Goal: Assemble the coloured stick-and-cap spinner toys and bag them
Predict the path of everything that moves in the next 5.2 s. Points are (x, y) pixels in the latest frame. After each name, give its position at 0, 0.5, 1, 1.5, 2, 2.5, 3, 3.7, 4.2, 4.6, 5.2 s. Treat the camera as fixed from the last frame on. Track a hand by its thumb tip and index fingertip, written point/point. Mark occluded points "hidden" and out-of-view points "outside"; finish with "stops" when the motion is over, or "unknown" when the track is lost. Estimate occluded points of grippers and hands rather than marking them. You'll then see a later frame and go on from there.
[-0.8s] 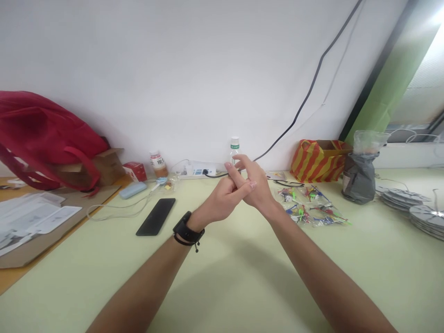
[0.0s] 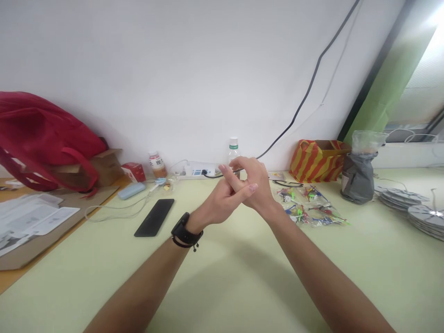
clear plastic bag of spinner parts: (288, 194) (288, 194) (288, 194) (288, 194) (286, 197) (242, 206) (225, 204) (227, 193) (228, 188) (229, 179) (275, 170)
left hand: (258, 187)/(252, 192) (246, 181)/(235, 197) (255, 184)/(234, 196) (245, 181)/(236, 200) (234, 187)/(230, 192) (235, 209)/(229, 198) (229, 214)/(221, 196) (228, 216)/(225, 210) (221, 208)/(213, 212) (225, 216)/(222, 208) (219, 208)/(218, 204)
right hand: (223, 167)/(230, 173) (224, 165)/(233, 185) (226, 163)/(236, 182) (226, 168)/(233, 187) (281, 188)/(284, 186) (245, 193)/(243, 192) (227, 195)/(230, 199) (227, 179)/(231, 187) (229, 178)/(231, 180) (243, 168)/(246, 163) (281, 174)/(282, 170)

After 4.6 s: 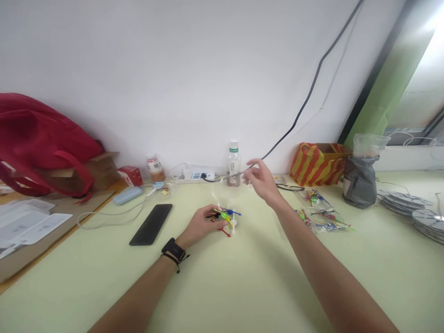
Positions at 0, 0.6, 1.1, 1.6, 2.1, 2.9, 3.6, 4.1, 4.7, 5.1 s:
clear plastic bag of spinner parts: (231, 184) (277, 174) (269, 180) stops
black spinner cap: hidden hidden (226, 213) (210, 204) (211, 207) (205, 213) stops
green spinner cap: hidden hidden hidden hidden hidden (221, 222) (215, 202) (214, 212) stops
black spinner stick: hidden (221, 209) (202, 199) (199, 207) (204, 211) (218, 216) stops
green spinner stick: hidden hidden hidden hidden (216, 233) (216, 216) (217, 201) (217, 201) (223, 216) hidden
left hand: (226, 223)/(223, 214) (219, 214)/(218, 209) (207, 203)/(202, 200) (215, 213)/(208, 204) (215, 210)/(213, 205) (209, 215)/(210, 212) (216, 209)/(217, 204) (215, 213)/(212, 216) (214, 216)/(216, 213) (210, 211)/(212, 206)
right hand: (245, 172)/(247, 167) (283, 178)/(284, 174) (218, 219)/(216, 215) (214, 211)/(206, 204) (214, 208)/(214, 206) (224, 235)/(222, 232) (209, 210)/(216, 199) (218, 206)/(217, 206) (223, 216)/(220, 213) (215, 238)/(224, 235)

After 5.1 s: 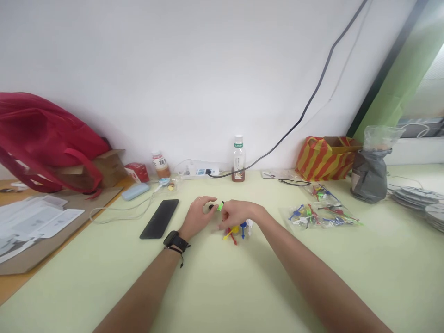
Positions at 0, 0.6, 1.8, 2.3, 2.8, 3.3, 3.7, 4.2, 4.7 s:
red spinner cap: (228, 229) (225, 209) (209, 217) stops
blue spinner cap: (243, 224) (243, 224) (242, 226) (228, 207) (219, 203) (222, 216) stops
yellow spinner cap: (235, 229) (235, 229) (235, 229) (235, 229) (235, 229) (235, 229) (235, 229) (219, 223) (210, 208)
red spinner stick: (233, 239) (230, 215) (232, 210) stops
blue spinner stick: (243, 233) (243, 233) (234, 221) (226, 201) (220, 201) (230, 203) (239, 223) (231, 213) (231, 213)
yellow spinner stick: (228, 235) (228, 235) (228, 235) (228, 235) (228, 235) (228, 235) (228, 235) (227, 221) (216, 209)
left hand: (216, 206)/(218, 201) (225, 212)/(224, 205) (212, 218)/(214, 212) (212, 209)/(213, 199) (223, 215)/(219, 204) (225, 219)/(228, 216) (217, 217)/(219, 217) (215, 226)/(215, 228) (206, 207)/(207, 212)
right hand: (223, 232)/(231, 229) (229, 212)/(231, 209) (240, 230)/(243, 222) (231, 209)/(230, 207) (222, 214)/(222, 210) (232, 208)/(232, 205) (233, 221)/(232, 220) (237, 217)/(235, 217) (225, 221)/(224, 224)

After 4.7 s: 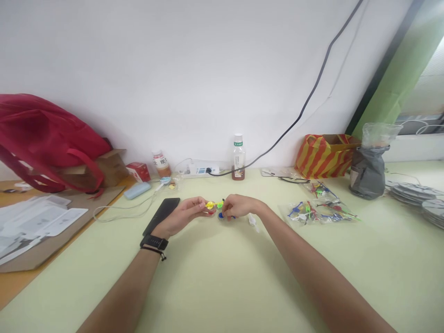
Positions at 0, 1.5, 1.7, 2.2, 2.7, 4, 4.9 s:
yellow spinner cap: (210, 205) (217, 224) (214, 223) (210, 219) stops
white spinner cap: (252, 221) (252, 221) (252, 221) (246, 217) (222, 207) (218, 219) (218, 219)
yellow spinner stick: (216, 205) (233, 201) (237, 208) (237, 208) (237, 208) (237, 208) (228, 218)
white spinner stick: (257, 228) (257, 228) (257, 228) (243, 217) (222, 209) (248, 206) (230, 219)
left hand: (207, 204)/(207, 210) (219, 229)/(221, 226) (213, 226)/(213, 227) (213, 216)/(210, 212) (221, 211)/(222, 207) (220, 220)/(224, 203) (221, 220)/(223, 202)
right hand: (226, 218)/(224, 221) (238, 203)/(235, 199) (247, 210)/(239, 211) (250, 221)/(248, 218) (222, 212)/(224, 209) (251, 204)/(245, 202) (229, 208)/(229, 208)

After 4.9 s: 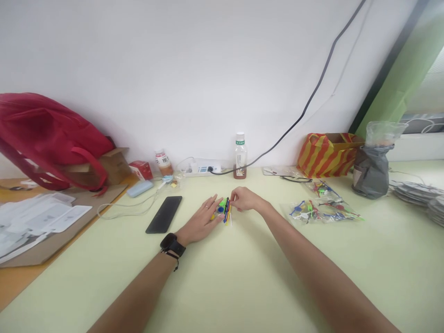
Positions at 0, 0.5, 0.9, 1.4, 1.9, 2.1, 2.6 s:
left hand: (223, 218)/(224, 200) (225, 222)/(222, 200) (226, 223)/(222, 200) (226, 224)/(223, 200) (215, 201)/(217, 189) (228, 204)/(231, 200) (226, 197)/(229, 198)
right hand: (230, 206)/(231, 206) (227, 204)/(224, 203) (229, 204)/(231, 201) (228, 206)/(228, 200) (315, 200)/(315, 196) (307, 204)/(306, 198) (296, 206)/(293, 199)

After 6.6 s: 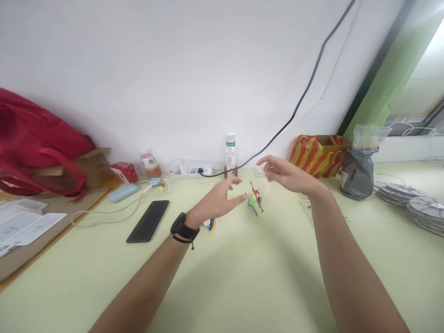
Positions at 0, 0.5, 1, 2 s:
clear plastic bag of spinner parts: (257, 191) (282, 162) hidden hidden
left hand: (249, 196)/(245, 183) (248, 218)/(254, 210) (241, 196)/(240, 200) (232, 195)/(230, 195)
right hand: (266, 176)/(259, 166) (298, 160)/(292, 155) (262, 184)/(256, 182) (230, 194)/(230, 192)

